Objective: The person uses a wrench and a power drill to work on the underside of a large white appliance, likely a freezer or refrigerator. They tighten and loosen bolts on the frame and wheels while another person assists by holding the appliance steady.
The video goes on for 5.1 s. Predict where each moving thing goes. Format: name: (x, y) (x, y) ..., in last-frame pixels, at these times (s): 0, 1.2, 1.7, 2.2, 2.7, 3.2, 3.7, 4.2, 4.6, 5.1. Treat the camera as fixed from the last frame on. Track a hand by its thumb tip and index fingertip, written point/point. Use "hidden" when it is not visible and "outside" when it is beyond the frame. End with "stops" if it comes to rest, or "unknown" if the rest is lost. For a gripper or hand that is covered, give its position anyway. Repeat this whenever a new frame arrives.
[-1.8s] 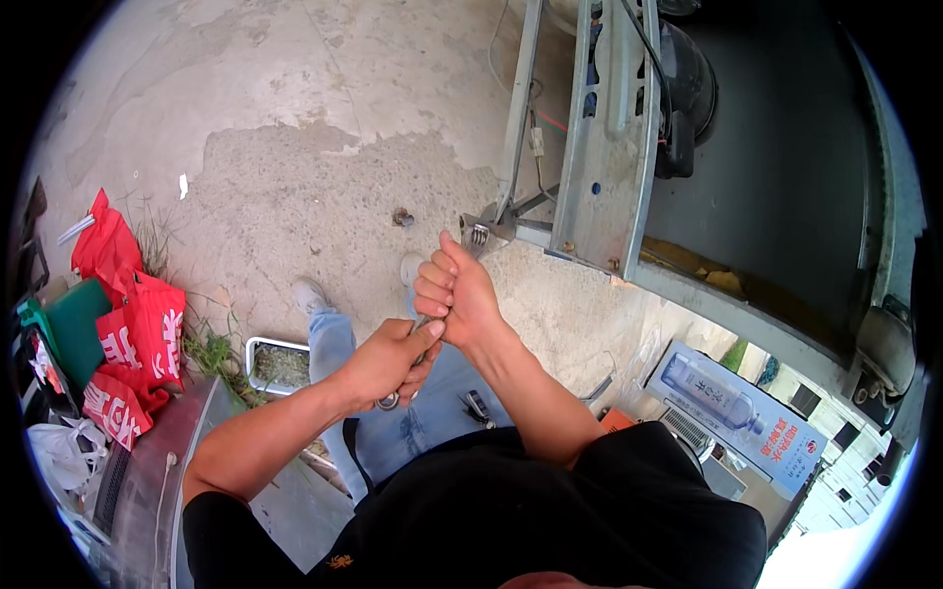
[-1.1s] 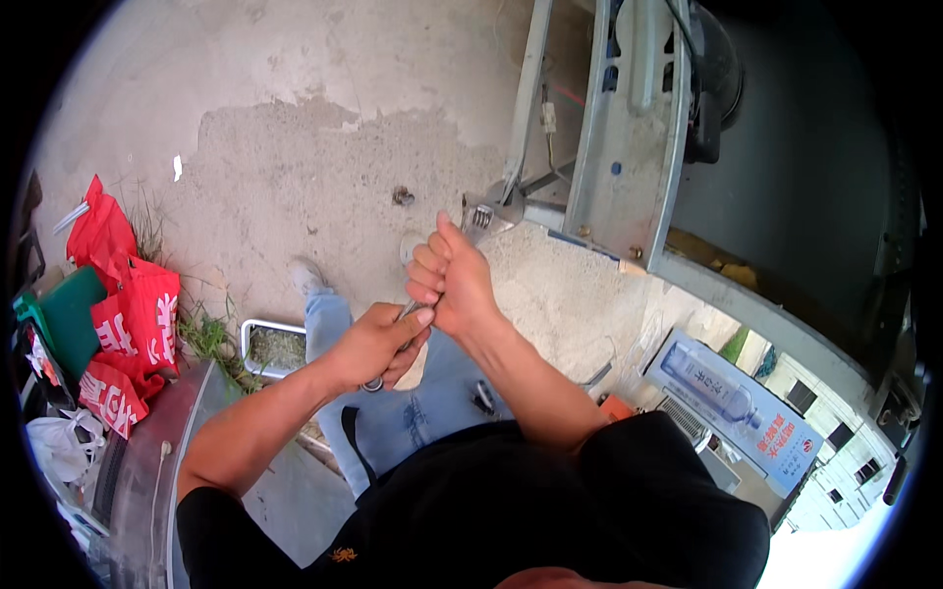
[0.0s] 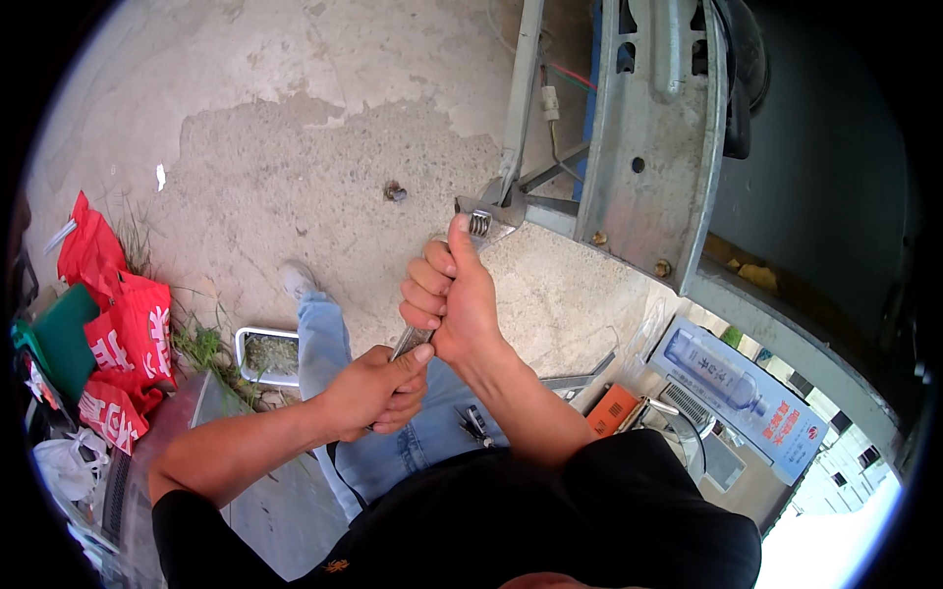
large adjustable wrench: (429, 314) (410, 309) (432, 266) (456, 286) (443, 277) (446, 262) (441, 274) (459, 275) (460, 259) (480, 256)
left hand: (426, 343)/(397, 389) (401, 341)/(362, 385) (419, 277)/(426, 320) (447, 301)/(458, 348) (468, 320)/(439, 346) (456, 326)/(432, 343) (466, 346)/(432, 354) (491, 339)/(454, 352) (494, 315)/(469, 324) (530, 304)/(513, 306)
right hand: (469, 216)/(455, 276) (469, 218)/(445, 274) (488, 171)/(477, 216) (482, 186)/(480, 229) (466, 186)/(468, 222) (475, 182)/(465, 196) (460, 193)/(461, 219) (468, 201)/(471, 224) (460, 194)/(468, 211) (469, 189)/(491, 203)

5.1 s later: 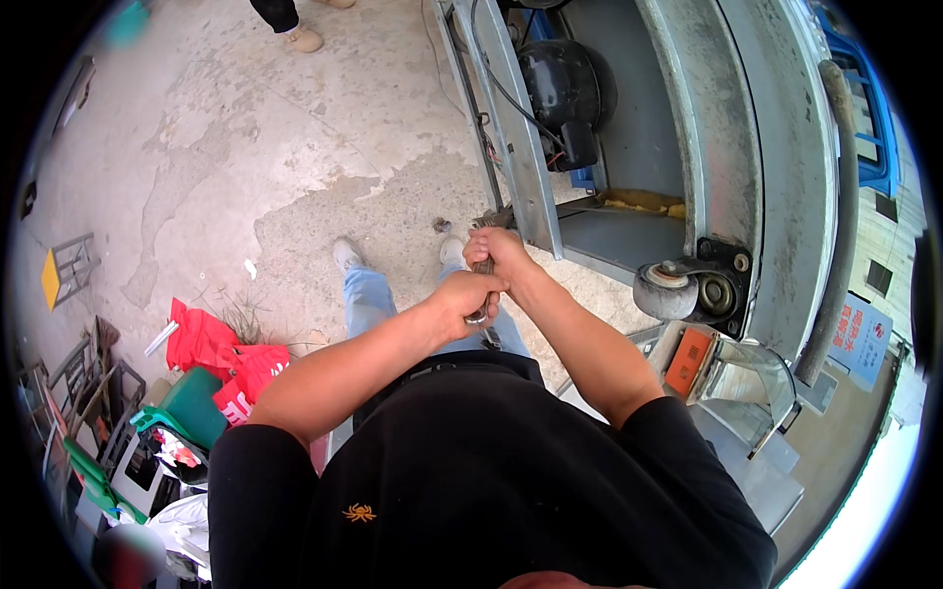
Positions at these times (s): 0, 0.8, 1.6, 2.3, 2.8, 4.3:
left hand: (508, 283)/(498, 287) (489, 273)/(483, 273) (478, 262)/(476, 269) (461, 255)/(472, 272) (515, 237)/(520, 249) (515, 266)/(508, 270)
right hand: (472, 230)/(484, 235) (485, 259)/(485, 259) (485, 284)/(479, 302) (520, 326)/(516, 331) (493, 268)/(502, 261) (435, 262)/(456, 252)

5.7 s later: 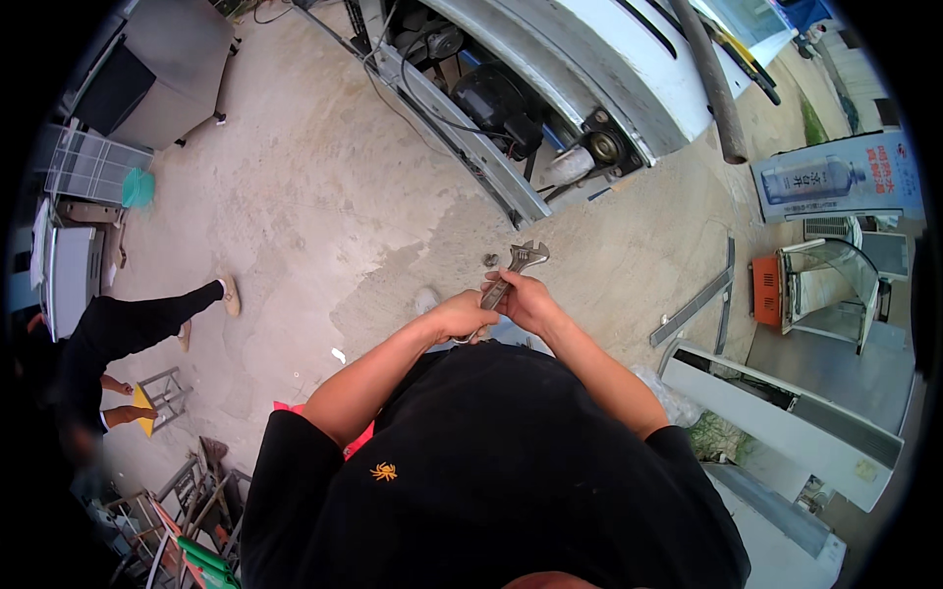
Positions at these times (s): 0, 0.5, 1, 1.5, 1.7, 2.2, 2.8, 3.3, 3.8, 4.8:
large adjustable wrench: (497, 290) (524, 292) (417, 302) (433, 308) (446, 302) (496, 314) (476, 295) (423, 269) (303, 112) (345, 415)
left hand: (500, 317)/(491, 324) (405, 305)/(391, 293) (444, 326)/(447, 306) (449, 331)/(450, 304) (460, 320)/(456, 288) (494, 343)/(489, 309) (482, 323)/(474, 290) (402, 215)/(403, 237) (266, 113)/(271, 120) (344, 398)/(349, 409)
right hand: (505, 266)/(488, 276) (505, 280)/(508, 287) (407, 311)/(419, 305) (424, 321)/(433, 311) (437, 313)/(443, 301) (481, 324)/(486, 320) (467, 304)/(469, 293) (436, 300)/(439, 278) (325, 446)/(290, 424) (528, 329)/(527, 322)

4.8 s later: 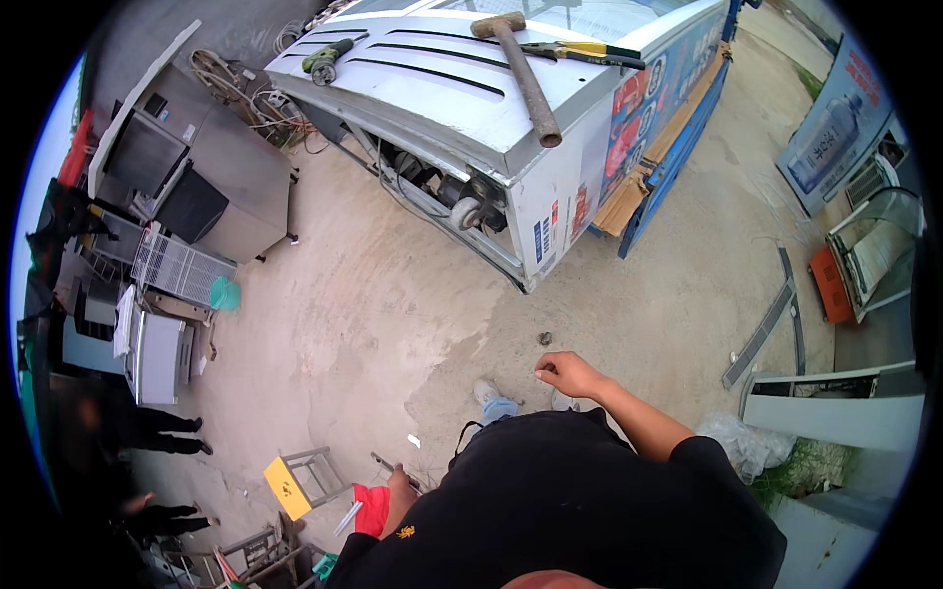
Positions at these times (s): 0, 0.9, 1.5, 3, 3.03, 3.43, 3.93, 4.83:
large adjustable wrench: (401, 476) (418, 243) (509, 80) hidden hidden hidden hidden hidden
green cordless drill: (327, 57) (327, 57) hidden (342, 322) (355, 344) (407, 473) (437, 451) (429, 431)
small screw: hidden hidden hidden hidden hidden (522, 400) (522, 400) (454, 395)
left hand: (401, 461)/(405, 471) (391, 294)/(397, 274) (347, 324)/(355, 320) (334, 285)/(340, 281) (338, 287)/(344, 282) (394, 361)/(395, 359) (517, 392)/(519, 390) (462, 390)/(467, 395)
right hand: (539, 374)/(541, 370) (456, 298)/(466, 269) (513, 90)/(533, 70) (326, 326)/(342, 323) (337, 348)/(353, 346) (391, 466)/(394, 470) (428, 440)/(427, 439) (416, 428)/(424, 430)

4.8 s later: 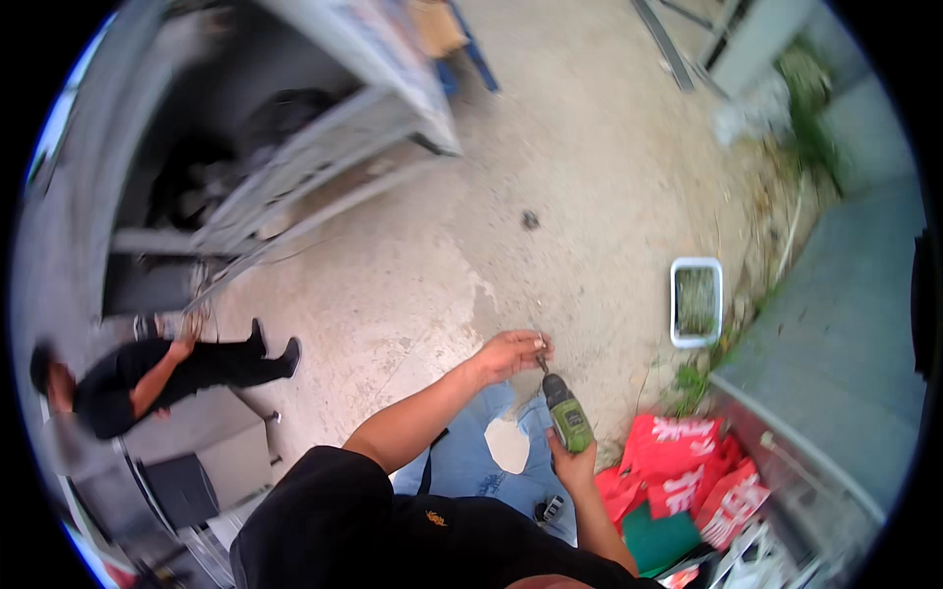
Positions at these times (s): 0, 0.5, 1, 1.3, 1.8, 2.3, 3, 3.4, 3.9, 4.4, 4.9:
green cordless drill: (567, 417) (444, 522) (443, 462) (380, 485) (164, 82) (148, 69) (155, 81) (190, 104) (134, 59) (144, 48) (168, 99)
small screw: (539, 353) (355, 340) (330, 288) (231, 126) hidden hidden hidden outside outside outside outside
left hand: (540, 339)/(550, 338) (348, 339)/(380, 321) (324, 275)/(347, 275) (231, 132)/(281, 116) (187, 0)/outside outside outside (94, 80)/(114, 51) (105, 81)/(99, 70) (240, 22)/(245, 5) (230, 31)/(230, 13)
right hand: (553, 432)/(561, 422) (478, 482)/(494, 461) (475, 454)/(465, 397) (454, 432)/(419, 337) (322, 167)/(299, 28) (279, 153)/(271, 7) (260, 161)/outside (260, 169)/(252, 10) (238, 165)/(247, 23) (288, 172)/(298, 46) (266, 170)/(272, 28)

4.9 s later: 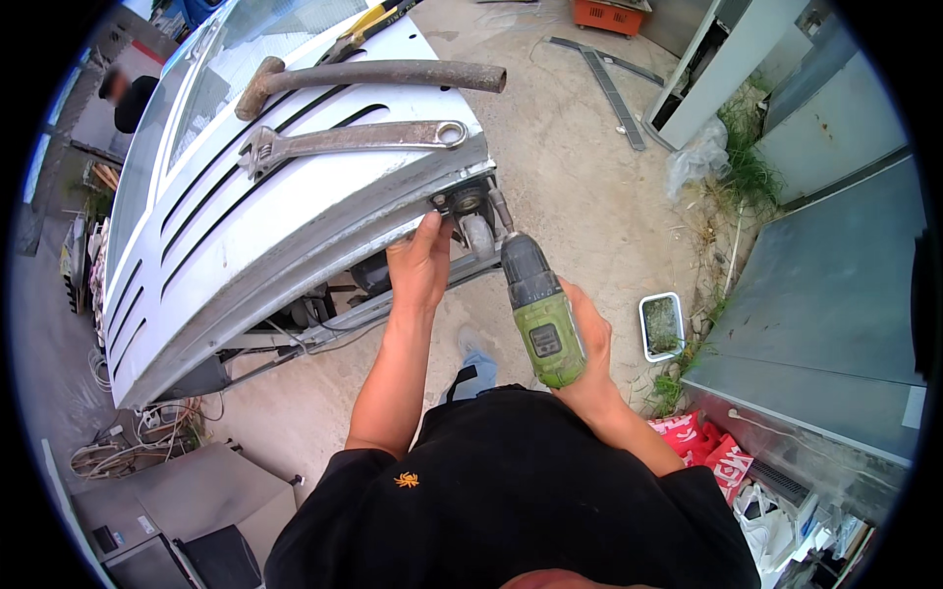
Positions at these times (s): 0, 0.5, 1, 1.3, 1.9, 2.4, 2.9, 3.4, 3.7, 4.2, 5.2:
green cordless drill: (541, 314) (559, 337) (570, 346) (557, 327) (558, 315) (560, 319) (566, 307) (568, 305) (559, 297) (552, 297) (550, 298)
small screw: (492, 184) (508, 210) (521, 220) (495, 191) (493, 182) (493, 181) (493, 180) (497, 179) (491, 177) hidden hidden
left hand: (435, 214)/(415, 188) (440, 230)/(423, 201) (439, 235)/(436, 203) (431, 218)/(427, 195) (435, 203)/(427, 176) (439, 206)/(431, 180) (441, 207)/(432, 182) (445, 212)/(436, 185) (442, 208)/(435, 180) (442, 203)/(438, 182) (444, 202)/(443, 184)
right hand: (537, 328)/(548, 281) (538, 341)/(552, 308) (555, 347)/(566, 308) (549, 341)/(563, 288) (550, 338)/(566, 280) (569, 336)/(573, 278) (569, 323)/(575, 267) (580, 322)/(578, 265) (570, 321)/(570, 260) (577, 315)/(569, 254) (572, 320)/(561, 248)

